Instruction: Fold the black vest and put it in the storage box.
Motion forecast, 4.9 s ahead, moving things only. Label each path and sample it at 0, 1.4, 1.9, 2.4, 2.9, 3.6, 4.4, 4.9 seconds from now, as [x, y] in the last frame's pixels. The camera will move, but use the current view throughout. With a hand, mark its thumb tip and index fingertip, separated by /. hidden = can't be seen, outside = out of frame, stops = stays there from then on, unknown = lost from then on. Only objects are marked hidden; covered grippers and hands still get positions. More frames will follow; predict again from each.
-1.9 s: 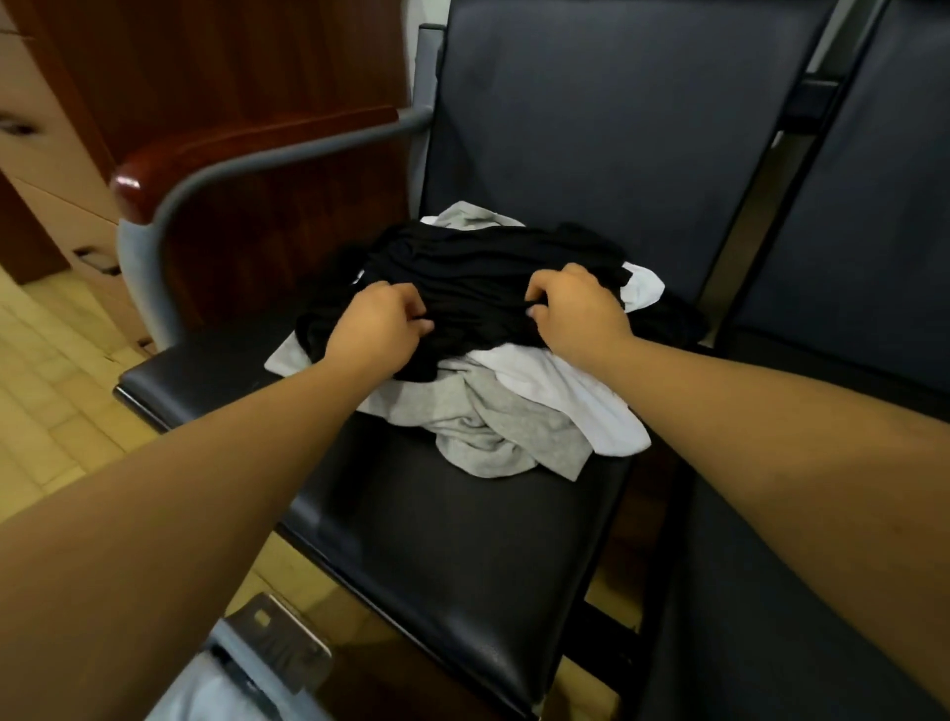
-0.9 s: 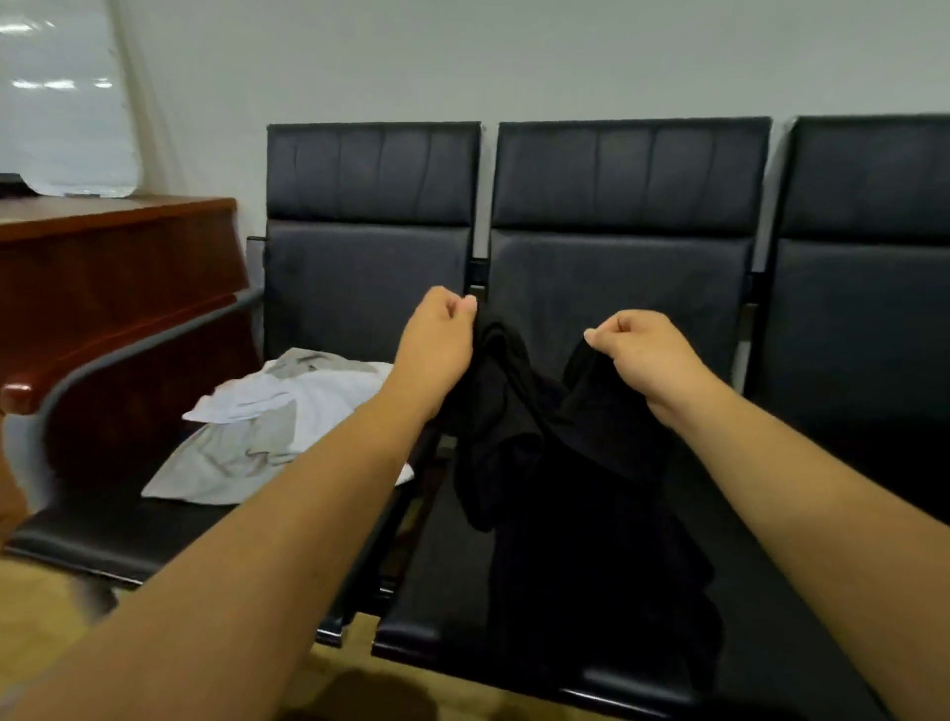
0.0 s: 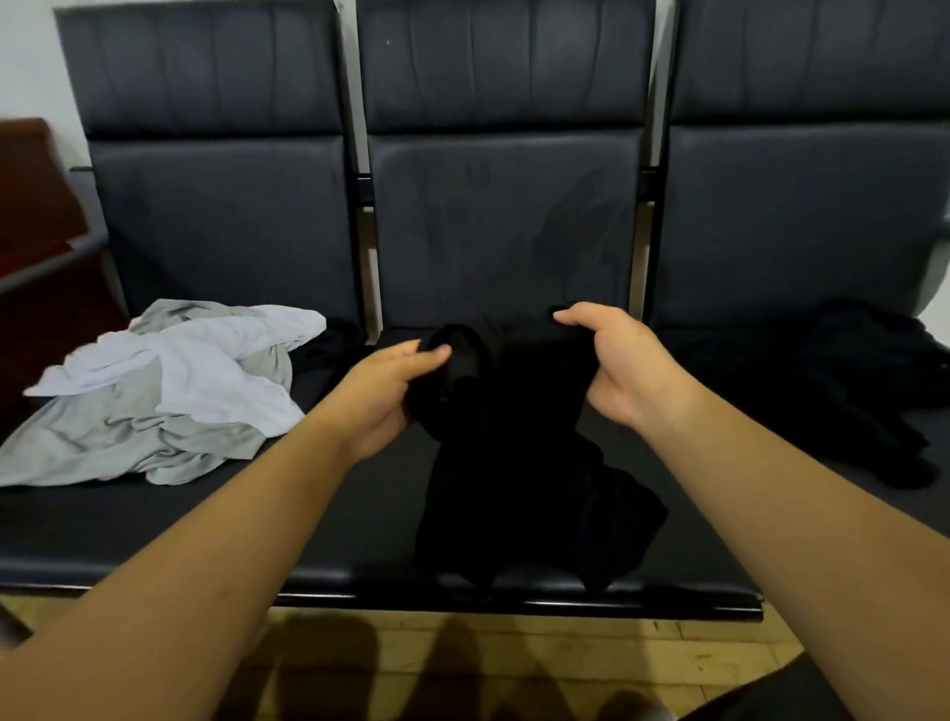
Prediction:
black vest: [520, 453] [504, 482] [503, 473] [504, 487] [508, 505] [536, 473] [504, 317] [494, 375]
left hand: [449, 355]/[467, 357] [438, 341]/[440, 348] [415, 316]/[419, 340] [443, 334]/[451, 354] [463, 368]/[455, 374] [516, 419]/[493, 409] [354, 101]/[375, 106] [354, 189]/[363, 193]
right hand: [551, 318]/[537, 320] [460, 343]/[459, 356] [492, 329]/[494, 342] [455, 367]/[457, 363] [476, 351]/[476, 410] [584, 225]/[577, 234] outside/[674, 3] [653, 71]/[641, 95]

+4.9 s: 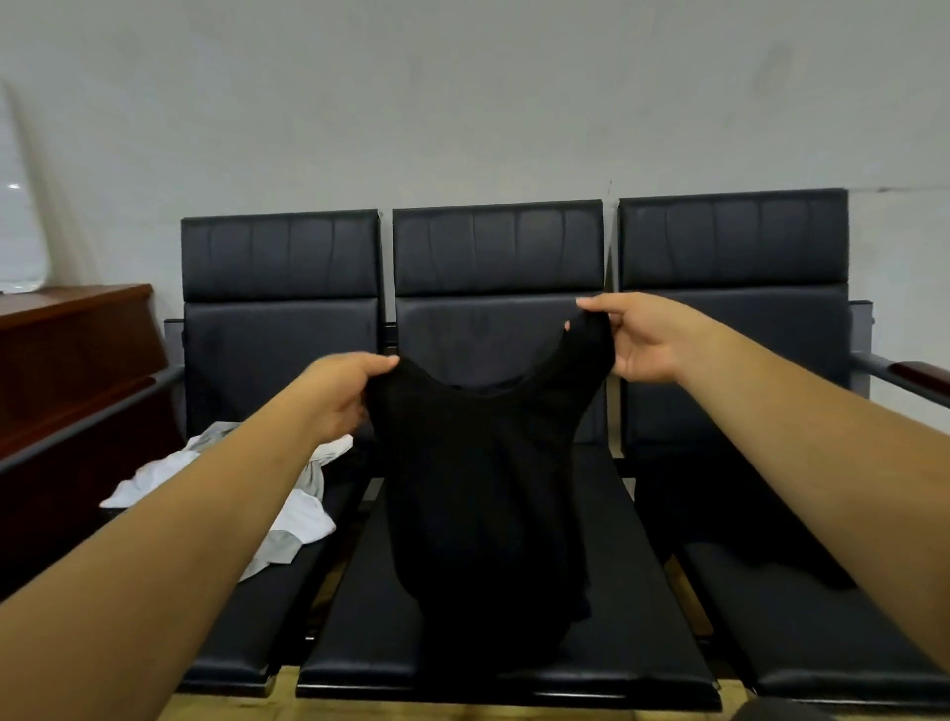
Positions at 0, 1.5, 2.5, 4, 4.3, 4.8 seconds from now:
black vest: [487, 491] [487, 379] [481, 420] [492, 507] [485, 525] [497, 536]
left hand: [398, 370]/[404, 373] [350, 152]/[363, 162] [434, 161]/[425, 161] [442, 364]/[461, 376] [463, 386]/[488, 396] [455, 422]/[474, 432]
right hand: [574, 309]/[569, 318] [602, 129]/[591, 133] [462, 173]/[454, 176] [523, 431]/[503, 443] [466, 450]/[466, 443] [500, 417]/[498, 421]

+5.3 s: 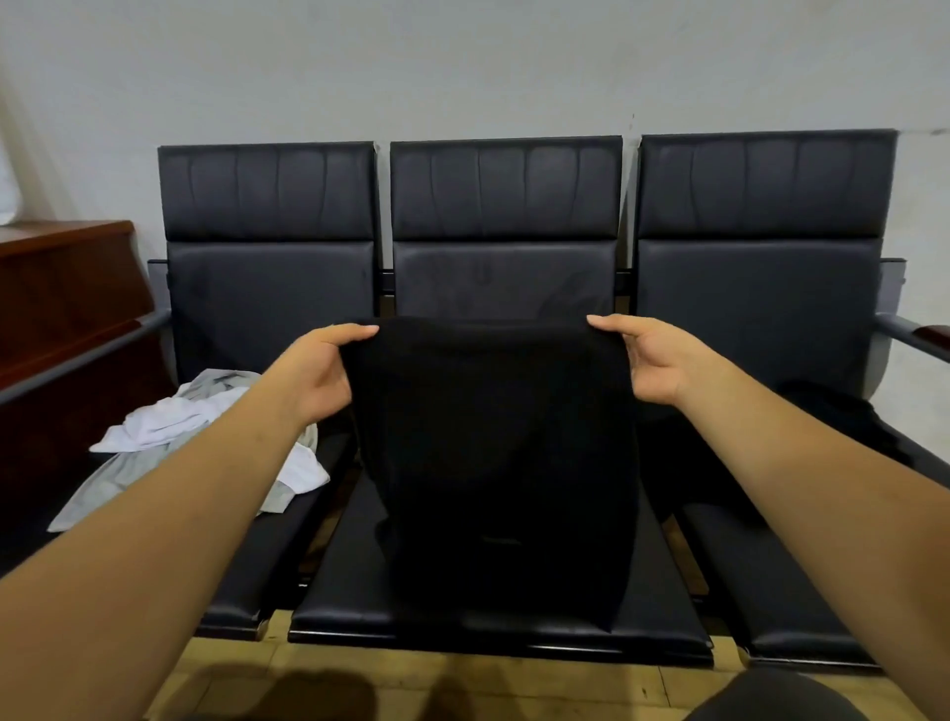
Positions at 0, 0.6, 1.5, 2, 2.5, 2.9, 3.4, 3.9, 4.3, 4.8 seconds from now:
black vest: [497, 461] [495, 463] [487, 459] [490, 415] [488, 241] [483, 457] [484, 507] [494, 521] [501, 541] [476, 547]
left hand: [378, 335]/[396, 332] [366, 358]/[377, 367] [342, 349]/[356, 351] [364, 316]/[375, 317] [348, 169]/[358, 172] [357, 475]/[363, 475] [355, 547]/[346, 532] [342, 549]/[340, 543] [333, 571]/[326, 565] [442, 552]/[419, 494]
right hand: [586, 331]/[569, 336] [611, 361]/[597, 360] [634, 352]/[617, 354] [598, 328]/[595, 330] [629, 182]/[619, 181] [607, 470]/[606, 469] [632, 547]/[630, 537] [635, 531]/[625, 517] [701, 582]/[696, 573] [557, 524]/[578, 493]

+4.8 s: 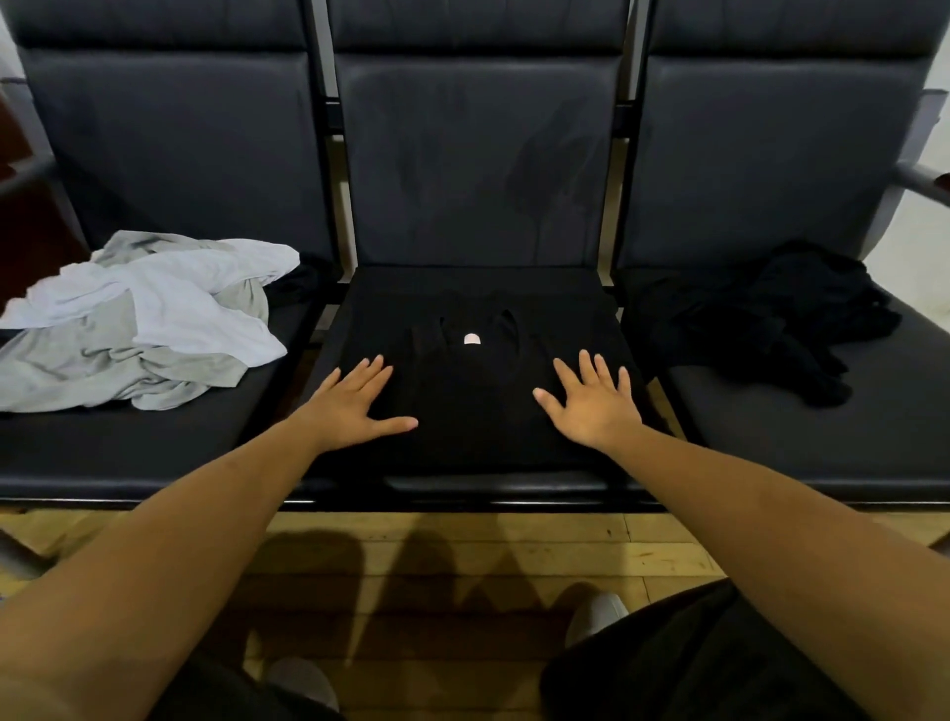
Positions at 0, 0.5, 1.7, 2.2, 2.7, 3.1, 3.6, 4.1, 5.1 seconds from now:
black vest: [478, 398] [478, 398] [458, 380] [460, 332] [462, 325] [457, 375] [449, 379] [450, 379] [386, 397]
left hand: [416, 420]/[388, 365] [358, 441]/[323, 390] [384, 313]/[370, 306] [379, 262]/[363, 255] [355, 265]/[342, 275] [288, 418]/[295, 408] [316, 368]/[295, 376] [357, 385]/[299, 376] [328, 320]/[350, 306]
right hand: [538, 389]/[560, 360] [507, 401]/[531, 370] [541, 307]/[555, 300] [553, 269]/[570, 259] [597, 284]/[610, 285] [630, 393]/[620, 387] [563, 360]/[575, 354] [484, 391]/[508, 356] [380, 391]/[384, 367]

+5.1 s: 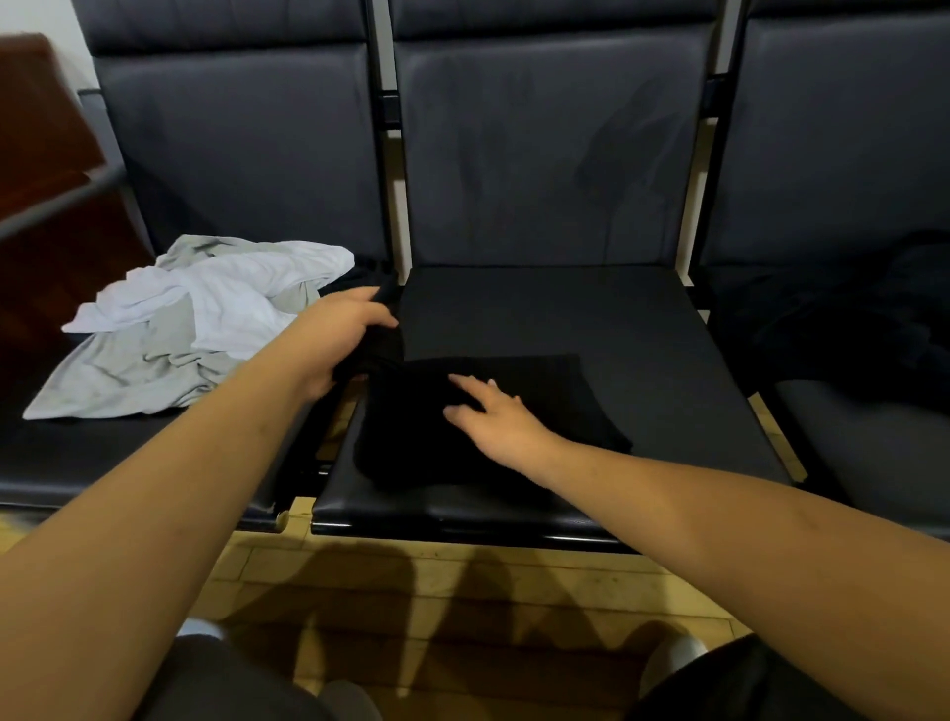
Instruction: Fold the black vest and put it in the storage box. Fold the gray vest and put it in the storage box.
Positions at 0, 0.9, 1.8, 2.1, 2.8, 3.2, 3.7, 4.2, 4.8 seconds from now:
black vest: [460, 416] [498, 414] [299, 340] [70, 445] outside outside outside hidden hidden
gray vest: [141, 369] [141, 369] [141, 369] [141, 369] [141, 369] [141, 369] [141, 369] [211, 363] [140, 336]
left hand: [392, 326]/[416, 310] [426, 374]/[411, 389] [184, 285]/[229, 287] outside outside outside outside [167, 403]/[158, 393] outside
right hand: [446, 405]/[447, 376] [578, 382]/[586, 396] [371, 293]/[356, 304] [105, 379]/[119, 376] outside outside outside [219, 370]/[230, 364] [0, 261]/[57, 266]

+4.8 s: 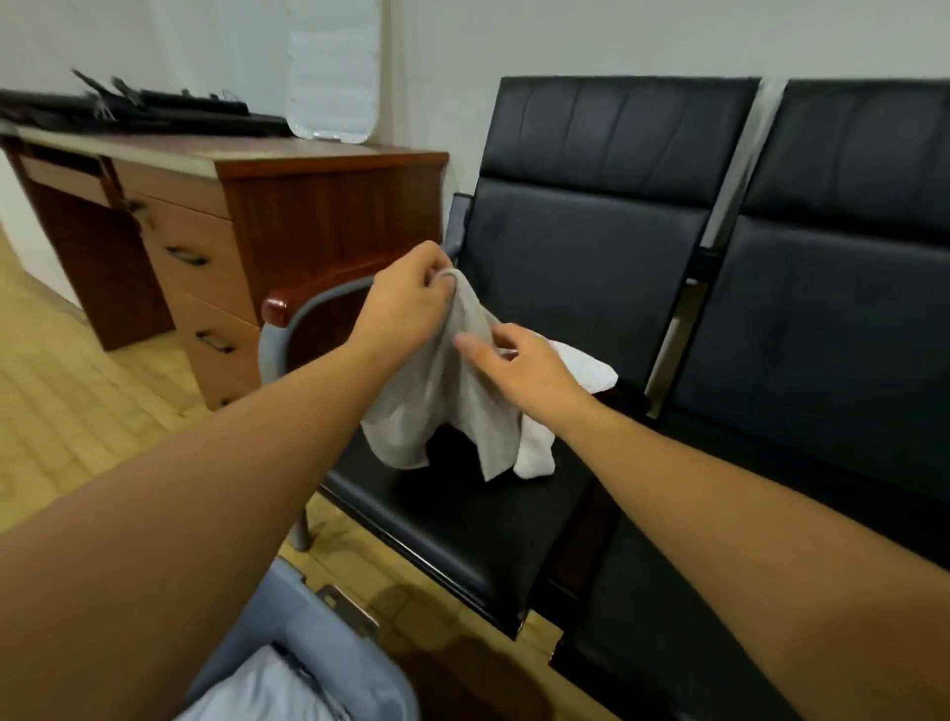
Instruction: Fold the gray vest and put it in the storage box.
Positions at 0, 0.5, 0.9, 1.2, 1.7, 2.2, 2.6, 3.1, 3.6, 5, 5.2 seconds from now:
gray vest: [442, 387] [499, 357] [493, 330] [534, 327] [583, 414] [706, 475] [676, 517] [739, 519] [757, 642] [746, 670] [752, 676]
left hand: [448, 268]/[450, 276] [457, 268]/[458, 284] [526, 299]/[508, 281] [536, 215]/[541, 216] [752, 195]/[740, 232] [737, 307]/[723, 342] outside/[937, 359] outside outside [927, 544]/[893, 570] outside
right hand: [460, 337]/[470, 342] [540, 255]/[516, 259] [605, 185]/[579, 172] [702, 201]/[686, 202] [752, 276]/[738, 297] outside outside outside outside outside outside

